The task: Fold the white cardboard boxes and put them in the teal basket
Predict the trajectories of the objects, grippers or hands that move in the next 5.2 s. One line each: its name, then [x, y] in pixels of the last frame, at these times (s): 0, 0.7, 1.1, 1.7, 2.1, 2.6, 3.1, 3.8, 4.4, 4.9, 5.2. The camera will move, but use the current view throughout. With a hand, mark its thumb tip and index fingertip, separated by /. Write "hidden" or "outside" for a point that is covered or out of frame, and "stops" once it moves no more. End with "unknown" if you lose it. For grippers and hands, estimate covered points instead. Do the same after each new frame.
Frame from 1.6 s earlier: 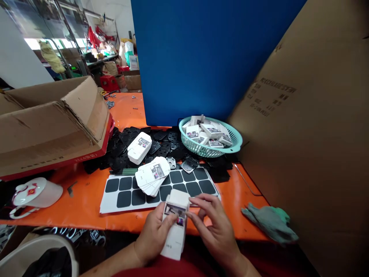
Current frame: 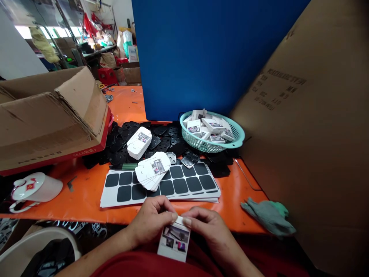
white cardboard box: [175, 239] [180, 212] [220, 138] stops
white cardboard box: [153, 166] [153, 166] [153, 166] [167, 184] [169, 194] [173, 207] [178, 225] [175, 232] [176, 237] [173, 234] [172, 238]
left hand: [178, 217]/[173, 219] [160, 199]/[162, 186] [152, 174]/[148, 156] [161, 191]/[166, 176] [163, 196]/[168, 183] [169, 210]/[172, 197] [177, 217]/[179, 222] [175, 213]/[174, 218] [179, 208]/[175, 213] [176, 216]/[176, 213] [176, 227]/[174, 222]
right hand: [182, 219]/[184, 222] [192, 195]/[191, 190] [181, 174]/[180, 170] [178, 187]/[180, 176] [182, 196]/[181, 192] [179, 211]/[175, 211] [191, 211]/[195, 197] [184, 215]/[186, 219] [185, 215]/[186, 217] [183, 223]/[179, 211] [180, 228]/[178, 221]

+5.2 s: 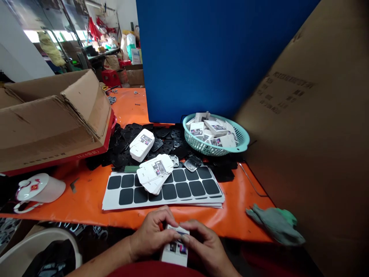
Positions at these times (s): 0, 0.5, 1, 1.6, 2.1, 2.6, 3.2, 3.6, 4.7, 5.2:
white cardboard box: [176, 246] [213, 121] [213, 121] [213, 121] [213, 121] [213, 121] [213, 121] [213, 121] hidden hidden
white cardboard box: [155, 169] [155, 169] [167, 187] [177, 210] [183, 213] [183, 237] [177, 250] [177, 246] [225, 130] [225, 130]
white cardboard box: hidden hidden [156, 170] [156, 170] [156, 170] [156, 170] [156, 170] [156, 170] [165, 194] [177, 213]
left hand: [179, 234]/[177, 228] [151, 172]/[149, 158] [160, 193]/[165, 188] [170, 209]/[178, 201] [182, 217]/[183, 217] [179, 219]/[179, 211] [178, 217]/[173, 222] [178, 213]/[175, 219] [156, 186]/[160, 187] [168, 211]/[176, 206]
right hand: [184, 235]/[181, 227] [203, 163]/[200, 160] [173, 194]/[175, 179] [185, 212]/[183, 211] [189, 208]/[187, 208] [191, 218]/[187, 222] [187, 228]/[185, 224] [189, 221]/[185, 222] [173, 195]/[175, 180] [186, 220]/[183, 214]

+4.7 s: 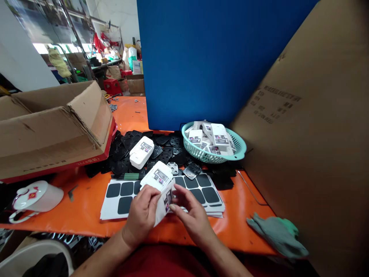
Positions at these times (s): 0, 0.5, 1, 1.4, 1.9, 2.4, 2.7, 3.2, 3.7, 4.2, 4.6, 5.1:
white cardboard box: [164, 202] [177, 222] [181, 224] [181, 247] [178, 259] [179, 254] [179, 252] [177, 262] [203, 138] stops
white cardboard box: [157, 178] [157, 178] [157, 178] [157, 178] [157, 178] [157, 178] [157, 178] [157, 178] [158, 180] [169, 193] [179, 221] [182, 241]
left hand: [155, 193]/[160, 195] [168, 220]/[176, 214] [181, 228]/[182, 226] [183, 238]/[181, 225] [180, 230]/[178, 236] [176, 228]/[175, 225] [178, 224]/[175, 223] [178, 234]/[176, 243] [154, 180]/[150, 168] [159, 199]/[162, 189] [184, 234]/[179, 210] [178, 227]/[176, 205]
right hand: [173, 203]/[174, 188] [186, 229]/[183, 223] [186, 221]/[183, 222] [193, 229]/[188, 227] [189, 237]/[185, 237] [186, 229]/[187, 232] [186, 227]/[188, 232] [188, 248]/[184, 247] [200, 173]/[198, 170] [172, 198]/[173, 189] [184, 224]/[185, 236] [194, 222]/[191, 215]

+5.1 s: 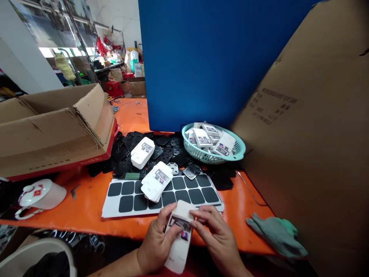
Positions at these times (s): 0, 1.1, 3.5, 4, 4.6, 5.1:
white cardboard box: [180, 237] [177, 251] hidden hidden hidden hidden
teal plastic basket: [213, 145] [213, 145] hidden hidden [224, 128] [223, 157]
left hand: [176, 224]/[175, 203] [178, 226]/[176, 226] unknown
right hand: [192, 219]/[190, 212] [183, 229]/[184, 229] unknown

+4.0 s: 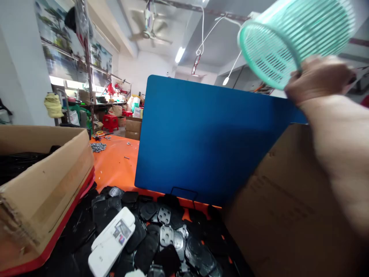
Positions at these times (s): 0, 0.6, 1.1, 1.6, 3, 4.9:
teal plastic basket: hidden [240, 246] outside stops

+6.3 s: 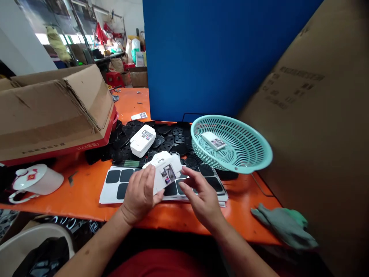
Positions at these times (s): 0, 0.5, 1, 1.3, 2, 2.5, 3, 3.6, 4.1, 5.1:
white cardboard box: [164, 174] [165, 190] [178, 206] [179, 224] [181, 258] [183, 264] [185, 247] [234, 154] stops
white cardboard box: hidden hidden [169, 215] [169, 215] [169, 215] [169, 215] [172, 215] [171, 215] [180, 228] [192, 241]
left hand: [161, 186]/[157, 169] [159, 188]/[163, 173] [176, 211]/[181, 200] [178, 221]/[169, 191] [181, 235]/[184, 226] [186, 233]/[182, 234] [169, 223]/[174, 211] [168, 223]/[172, 201] [178, 233]/[184, 218] [183, 226]/[184, 225]
right hand: [181, 185]/[182, 172] [173, 192]/[176, 187] [185, 209]/[184, 207] [196, 215]/[195, 203] [189, 242]/[186, 229] [190, 237]/[191, 238] [199, 226]/[196, 218] [180, 222]/[181, 207] [186, 229]/[183, 230] [195, 219]/[192, 203]

